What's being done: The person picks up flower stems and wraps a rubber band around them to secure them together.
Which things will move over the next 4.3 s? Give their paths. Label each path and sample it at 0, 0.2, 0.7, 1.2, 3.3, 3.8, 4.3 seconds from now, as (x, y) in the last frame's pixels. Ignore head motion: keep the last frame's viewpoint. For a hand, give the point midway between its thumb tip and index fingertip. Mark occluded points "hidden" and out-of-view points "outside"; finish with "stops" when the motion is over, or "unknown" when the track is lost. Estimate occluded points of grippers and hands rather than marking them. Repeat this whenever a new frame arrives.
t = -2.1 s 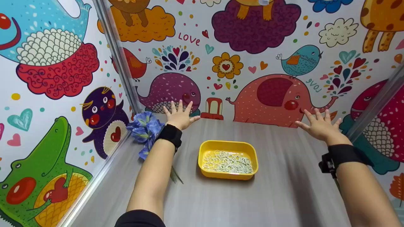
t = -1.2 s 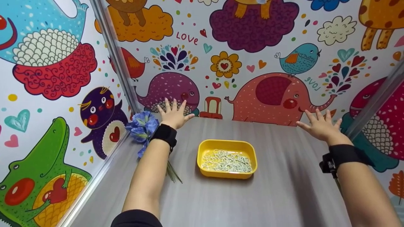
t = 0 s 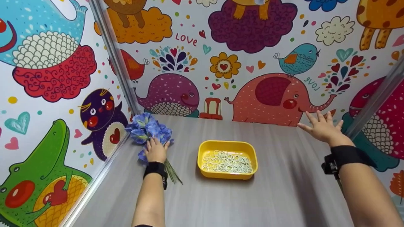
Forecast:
left hand: (161, 142) (162, 144) (162, 155) (161, 160) unknown

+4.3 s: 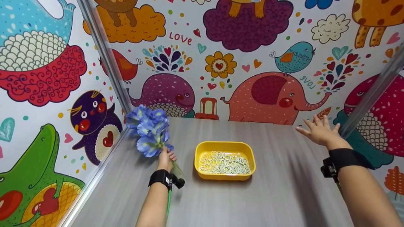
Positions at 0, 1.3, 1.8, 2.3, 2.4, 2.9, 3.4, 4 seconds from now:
bunch of blue artificial flowers: (153, 136) (156, 133) (149, 153) (149, 159) (149, 160) (150, 160) (152, 159) (154, 158)
left hand: (166, 151) (184, 155) (185, 173) (186, 180) stops
right hand: (299, 128) (278, 128) (251, 156) (247, 169) (247, 170) (247, 172) (247, 171) (244, 159)

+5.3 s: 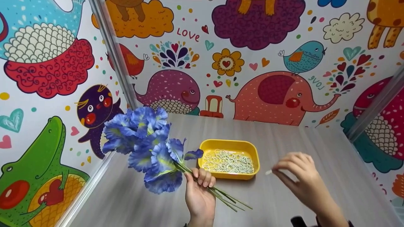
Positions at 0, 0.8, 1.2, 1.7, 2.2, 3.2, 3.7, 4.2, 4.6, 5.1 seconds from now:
bunch of blue artificial flowers: (157, 154) (167, 150) (172, 150) (174, 149) (180, 149) (187, 147) (193, 147) (195, 146) (194, 145) (185, 142)
white rubber band: (268, 172) (264, 211) (258, 210) (249, 206) (240, 199) (235, 188) (241, 183) (245, 174) (243, 174) (242, 181)
left hand: (190, 176) (196, 173) (199, 174) (202, 175) (207, 176) (214, 177) (217, 177) (217, 169) (217, 161) (217, 160)
right hand: (273, 175) (266, 213) (260, 211) (250, 207) (241, 198) (234, 182) (244, 166) (250, 165) (247, 175) (244, 193)

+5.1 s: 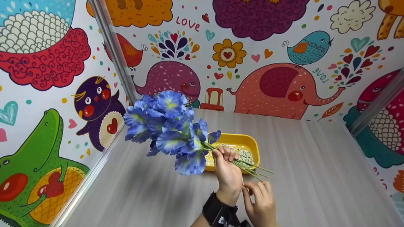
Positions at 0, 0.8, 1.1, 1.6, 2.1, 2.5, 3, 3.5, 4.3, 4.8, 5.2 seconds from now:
bunch of blue artificial flowers: (184, 137) (196, 138) (200, 139) (209, 139) (210, 143) (209, 147) (197, 148) (190, 144) (217, 134) (213, 140) (203, 149)
white rubber band: (242, 176) (249, 171) (254, 172) (263, 170) (262, 167) (255, 168) (243, 172) (242, 182) (266, 178) (262, 172) (253, 170)
left hand: (216, 155) (229, 160) (235, 164) (237, 167) (231, 164) (228, 162) (219, 157) (219, 158) (244, 169) (239, 163) (232, 159)
right hand: (244, 188) (254, 171) (262, 167) (281, 155) (277, 155) (265, 162) (247, 186) (245, 199) (281, 168) (272, 165) (255, 174)

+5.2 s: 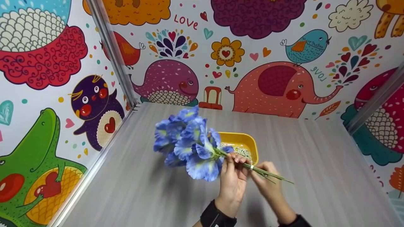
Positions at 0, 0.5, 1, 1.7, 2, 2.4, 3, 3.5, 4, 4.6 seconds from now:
bunch of blue artificial flowers: (202, 148) (194, 146) (192, 142) (195, 137) (197, 137) (198, 137) (200, 137) (202, 137) (202, 137) (208, 132)
left hand: (231, 157) (228, 156) (233, 157) (232, 154) (232, 155) (232, 155) (233, 156) (234, 158) (234, 158) (241, 161)
right hand: (254, 173) (249, 186) (259, 179) (267, 181) (267, 180) (266, 179) (265, 179) (265, 178) (265, 175) (259, 171)

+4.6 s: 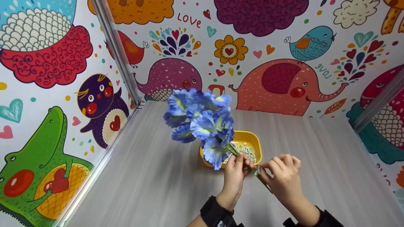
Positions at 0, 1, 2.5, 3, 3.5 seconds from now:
bunch of blue artificial flowers: (211, 130) (213, 121) (194, 104) (186, 107) (182, 116)
white rubber band: (256, 173) (253, 166) (211, 154) (193, 150) (183, 153)
left hand: (244, 158) (243, 152) (210, 136) (196, 135) (188, 141)
right hand: (262, 168) (257, 170) (297, 130) (322, 123) (326, 129)

